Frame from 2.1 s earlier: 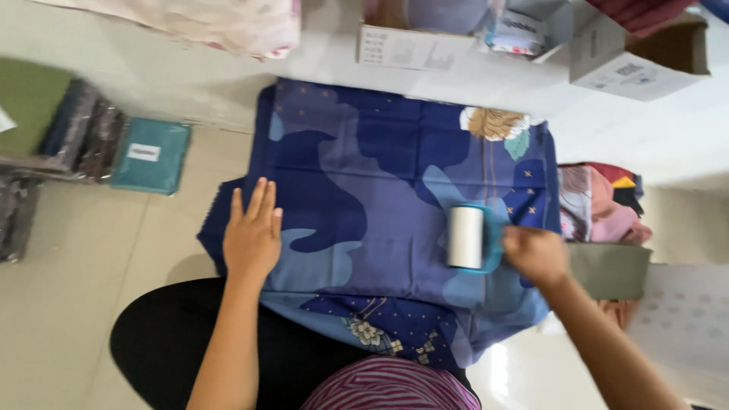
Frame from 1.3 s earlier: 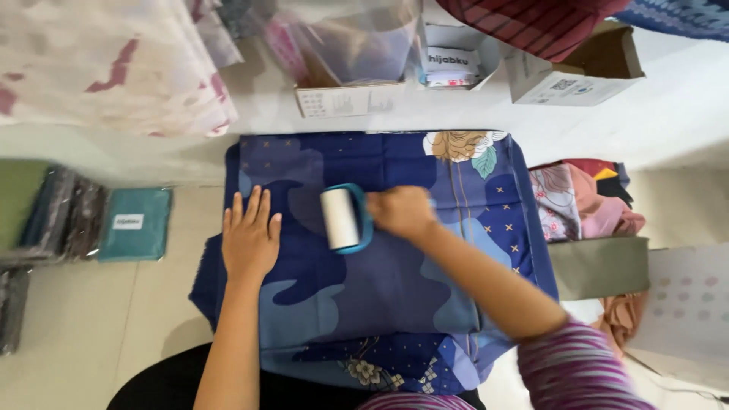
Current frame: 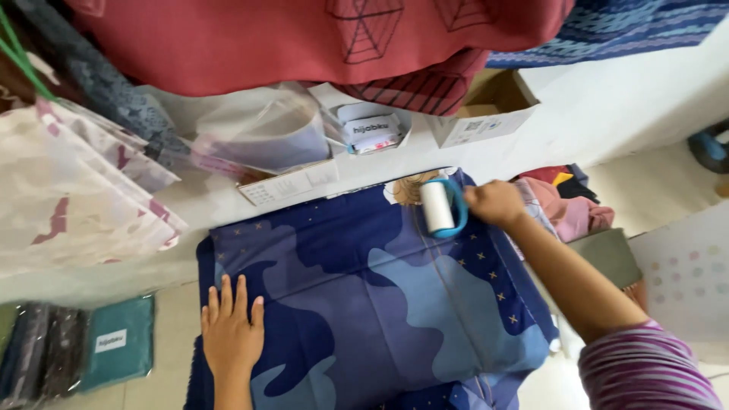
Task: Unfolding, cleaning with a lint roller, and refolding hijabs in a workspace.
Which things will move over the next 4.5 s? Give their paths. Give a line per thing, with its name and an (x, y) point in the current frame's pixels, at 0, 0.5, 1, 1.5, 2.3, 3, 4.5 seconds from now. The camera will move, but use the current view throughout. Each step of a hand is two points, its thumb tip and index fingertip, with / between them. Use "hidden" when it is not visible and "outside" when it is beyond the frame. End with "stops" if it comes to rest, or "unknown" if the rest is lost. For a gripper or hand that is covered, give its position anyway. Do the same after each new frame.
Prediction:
blue lint roller: (457, 205) (544, 160) (513, 103) (500, 99) stops
navy floral patterned hijab: (370, 302) (370, 302) (370, 302) (370, 302) (365, 304) (370, 310) (366, 281)
left hand: (260, 302)/(239, 280) (263, 297)/(242, 275) (262, 301)/(240, 280) (239, 314)/(221, 295) outside outside (216, 242)/(203, 241)
right hand: (467, 192)/(474, 201) (565, 146)/(556, 181) (525, 104)/(519, 127) (561, 202)/(538, 208) (528, 344)/(517, 336) (537, 360)/(528, 351) (472, 192)/(474, 192)

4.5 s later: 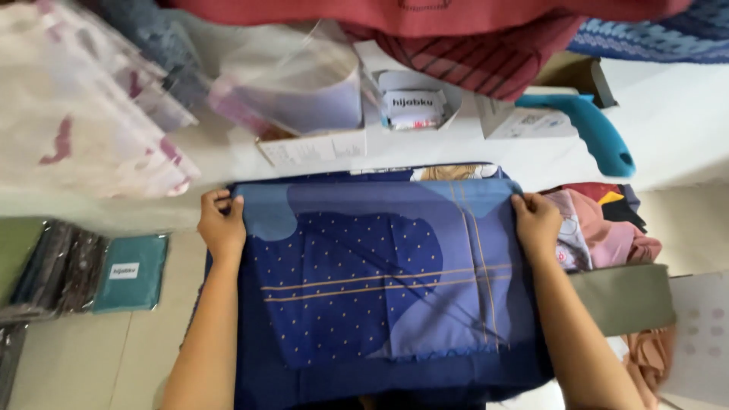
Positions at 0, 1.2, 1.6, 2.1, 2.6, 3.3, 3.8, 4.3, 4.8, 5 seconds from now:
navy floral patterned hijab: (382, 268) (382, 254) (381, 250) (377, 255) (377, 256) (371, 256) (373, 257) (372, 267) stops
left hand: (239, 198)/(226, 195) (249, 262)/(253, 245) (246, 263)/(238, 237) (230, 282)/(235, 269) (242, 295)/(243, 273) (234, 345)/(247, 320) (252, 367)/(246, 308) (318, 319)/(310, 282) (287, 307)/(258, 275) (336, 258)/(324, 230)
right hand: (516, 198)/(518, 198) (502, 189)/(507, 185) (504, 188)/(509, 184) (503, 189)/(507, 185) (504, 190)/(511, 185) (503, 191)/(509, 187) (507, 187)/(512, 180) (487, 304)/(492, 268) (483, 285)/(491, 251) (393, 255)/(388, 221)

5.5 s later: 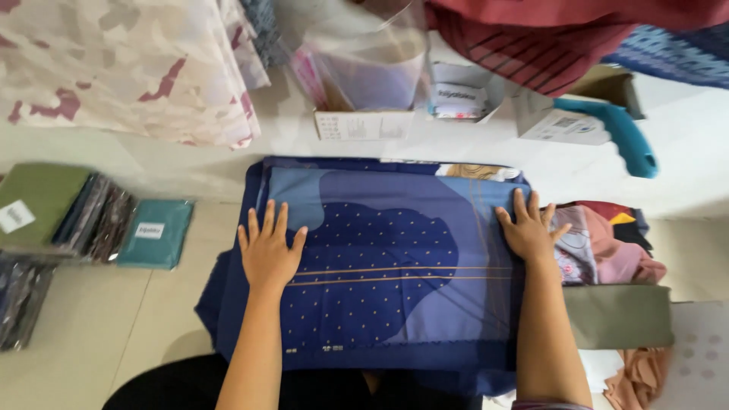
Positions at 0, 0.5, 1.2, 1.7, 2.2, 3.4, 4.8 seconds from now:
blue lint roller: (609, 117) (589, 118) (351, 287) (484, 279) (499, 251) (451, 223) (644, 126)
left hand: (306, 230)/(284, 208) (300, 236)/(272, 213) (283, 276)/(275, 252) (286, 285)/(280, 256) (292, 271)/(275, 242) (325, 233)/(307, 208) (328, 218)/(316, 193)
right hand: (503, 209)/(522, 194) (578, 133)/(608, 115) (354, 274)/(378, 279) (499, 268)/(515, 284) (519, 242)/(531, 254) (470, 215)/(492, 225) (678, 124)/(652, 158)

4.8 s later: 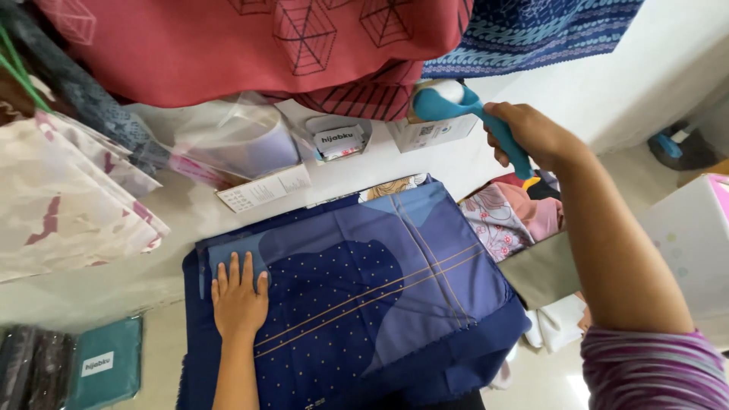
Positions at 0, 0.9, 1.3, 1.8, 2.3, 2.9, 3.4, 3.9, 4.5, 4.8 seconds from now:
blue lint roller: (476, 112) (461, 129) stops
navy floral patterned hijab: (347, 290) (347, 290) (349, 300) (347, 289) (365, 347) (352, 317) (346, 306) (347, 305) (330, 302) (330, 292)
left hand: (265, 275)/(246, 256) outside/(262, 405) outside (208, 404)/(204, 402) outside/(188, 408) (198, 285)/(196, 289) (198, 291)/(199, 289) outside/(168, 405) (180, 257)/(177, 266) (178, 265)/(173, 269)
right hand: (492, 104)/(488, 133) (500, 310)/(479, 301) (510, 320)/(493, 306) (500, 306)/(497, 301) (521, 272)/(512, 263) (435, 210)/(433, 205) (439, 227)/(438, 223) (514, 271)/(502, 266) (423, 199)/(427, 193) (420, 194)/(422, 198)

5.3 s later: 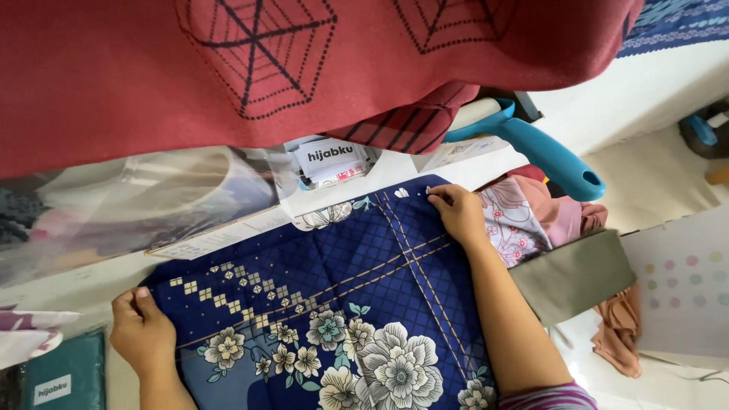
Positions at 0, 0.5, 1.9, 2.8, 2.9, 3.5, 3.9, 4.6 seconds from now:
navy floral patterned hijab: (325, 313) (325, 316) (325, 313) (326, 311) (326, 310) (335, 314) (353, 305) (338, 298)
left hand: (141, 292)/(140, 296) (136, 293)/(137, 297) (152, 288)/(150, 292) (166, 286)/(157, 291) (166, 285)/(157, 291) (168, 286)/(157, 289) (165, 284)/(153, 284) (162, 273)/(158, 276)
right hand: (433, 200)/(431, 194) (444, 218)/(447, 214) (431, 204)/(436, 188) (436, 193)/(443, 189) (436, 193)/(440, 187) (442, 192)/(446, 180) (446, 178)/(449, 169) (434, 182)/(436, 176)

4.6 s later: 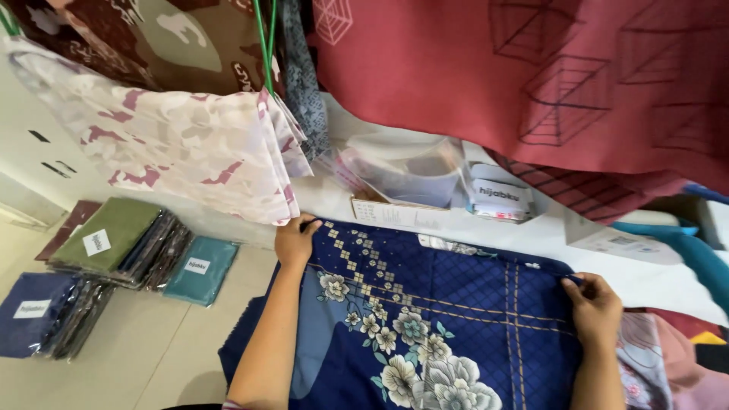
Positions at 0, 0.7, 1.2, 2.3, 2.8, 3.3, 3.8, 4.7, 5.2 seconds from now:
navy floral patterned hijab: (427, 325) (445, 385) (500, 363) outside (418, 377) (416, 356) (413, 369) stops
left hand: (318, 223)/(313, 223) (254, 257)/(246, 249) (194, 100)/(181, 89) (68, 144)/(35, 150) (306, 222)/(302, 218) (320, 231)/(316, 229) (416, 281)/(415, 257) (345, 335)/(340, 299) (321, 350)/(311, 313)
right hand: (568, 283)/(573, 279) outside outside outside (645, 320)/(653, 317) (566, 285)/(574, 290) (424, 290)/(428, 261) (506, 378)/(520, 343) outside/(517, 373)

